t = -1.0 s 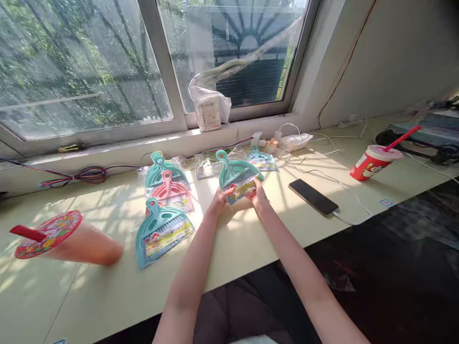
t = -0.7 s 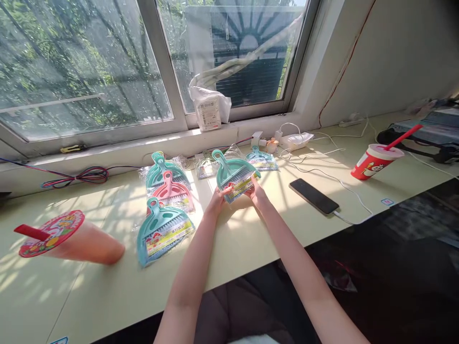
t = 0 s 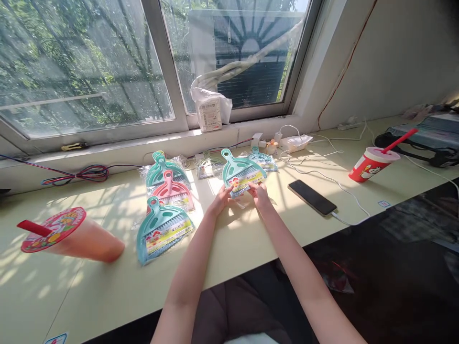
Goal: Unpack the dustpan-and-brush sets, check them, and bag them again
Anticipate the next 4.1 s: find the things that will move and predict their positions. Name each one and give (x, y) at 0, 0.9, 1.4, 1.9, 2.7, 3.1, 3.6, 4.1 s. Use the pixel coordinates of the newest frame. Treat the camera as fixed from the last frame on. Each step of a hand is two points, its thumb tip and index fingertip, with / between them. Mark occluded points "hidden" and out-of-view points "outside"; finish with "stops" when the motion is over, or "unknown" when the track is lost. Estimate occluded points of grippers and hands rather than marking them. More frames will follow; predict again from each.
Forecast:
bagged teal dustpan-and-brush set: (242, 175) (235, 182) (240, 184) (243, 186) (214, 163) (209, 161) (211, 161) (208, 165)
teal dustpan: (261, 160) (261, 160) (261, 160) (261, 160) (261, 160) (261, 160) (257, 161) (245, 167)
small teal hand brush: (260, 159) (260, 159) (260, 159) (260, 159) (260, 159) (260, 159) (256, 159) (243, 165)
colorful label card: (266, 165) (266, 165) (266, 165) (266, 165) (266, 165) (266, 165) (257, 164) (250, 172)
clear plastic bag: (263, 161) (263, 161) (263, 161) (263, 161) (263, 161) (263, 161) (256, 163) (245, 169)
left hand: (234, 186)/(238, 182) (228, 187)/(227, 183) (230, 194)/(233, 193) (236, 196)/(237, 194) (204, 172)/(202, 170) (198, 170)/(193, 165) (211, 171)/(217, 169) (227, 171)/(228, 172)
right hand: (248, 183)/(251, 179) (252, 179)/(251, 181) (256, 183)/(258, 184) (257, 188)/(256, 180) unknown

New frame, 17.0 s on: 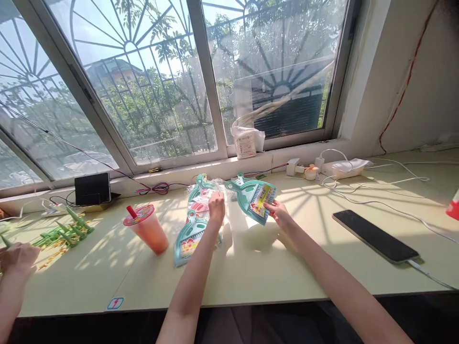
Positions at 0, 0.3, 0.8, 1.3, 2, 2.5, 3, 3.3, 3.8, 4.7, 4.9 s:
teal dustpan: (255, 199) (257, 202) (253, 203) (256, 195) (257, 196) (259, 195) (258, 194) (262, 193) (260, 195) (266, 197) (267, 198)
small teal hand brush: (254, 198) (257, 200) (253, 201) (256, 194) (256, 195) (258, 193) (258, 193) (261, 191) (259, 194) (266, 197) (266, 198)
colorful label card: (263, 202) (265, 204) (260, 203) (263, 200) (262, 201) (265, 199) (265, 199) (268, 197) (266, 201) (271, 207) (272, 207)
clear plastic bag: (211, 198) (217, 199) (227, 189) (236, 187) (249, 184) (255, 186) (256, 187) (261, 188) (260, 191) (267, 192) (267, 193)
left hand: (225, 197)/(226, 200) (229, 197)/(227, 200) (233, 198)/(233, 195) unknown
right hand: (262, 203)/(263, 200) (263, 206)/(265, 202) (260, 206)/(263, 201) (261, 201)/(265, 198) (261, 202)/(264, 200) (264, 201)/(267, 200) (264, 200)/(267, 196) (267, 199)/(271, 197) (271, 197)/(273, 197) (278, 195)/(282, 196) (281, 195)/(284, 197)

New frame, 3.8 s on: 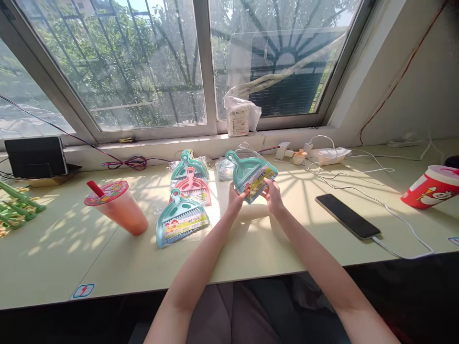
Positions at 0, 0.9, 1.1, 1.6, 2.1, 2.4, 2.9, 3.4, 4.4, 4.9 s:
left hand: (253, 190)/(241, 181) (257, 194)/(245, 178) (260, 195)/(248, 180) (250, 188)/(238, 175) (245, 186)/(239, 177) (240, 187)/(241, 187) (239, 189)/(245, 182) (236, 190)/(238, 193) (251, 186)/(249, 184) (253, 188)/(248, 182)
right hand: (263, 179)/(265, 179) (270, 177)/(273, 179) (273, 178)/(275, 180) (259, 180)/(263, 176) (259, 182)/(265, 177) (256, 183)/(262, 178) (254, 184)/(259, 180) (258, 185)/(263, 182) stops

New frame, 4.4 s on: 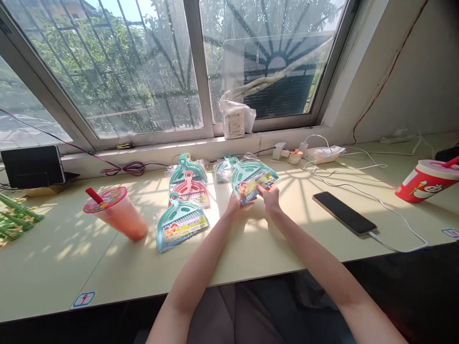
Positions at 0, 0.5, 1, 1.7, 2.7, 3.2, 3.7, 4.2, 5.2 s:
teal dustpan: (252, 179) (251, 178) (249, 179) (242, 182) (246, 180) (236, 174) (229, 171) stops
small teal hand brush: (252, 177) (250, 177) (248, 177) (242, 180) (245, 178) (236, 172) (229, 169) stops
colorful label card: (257, 185) (255, 184) (253, 185) (245, 186) (248, 186) (237, 181) (230, 176) stops
clear plastic bag: (252, 179) (251, 178) (250, 180) (243, 183) (247, 182) (236, 175) (229, 172) stops
left hand: (248, 188)/(247, 185) (251, 189)/(245, 184) (250, 191)/(244, 183) (236, 193)/(237, 190) (237, 189)/(234, 185) (220, 183)/(219, 180) (218, 177)/(212, 172) (219, 178)/(213, 172) (236, 186)/(241, 177)
right hand: (255, 184)/(261, 182) (256, 183)/(261, 181) (256, 180)/(257, 181) (263, 179)/(264, 181) (261, 183)/(263, 175) (252, 181)/(252, 174) (243, 174)/(244, 169) (244, 174)/(245, 169) (245, 185)/(238, 179)

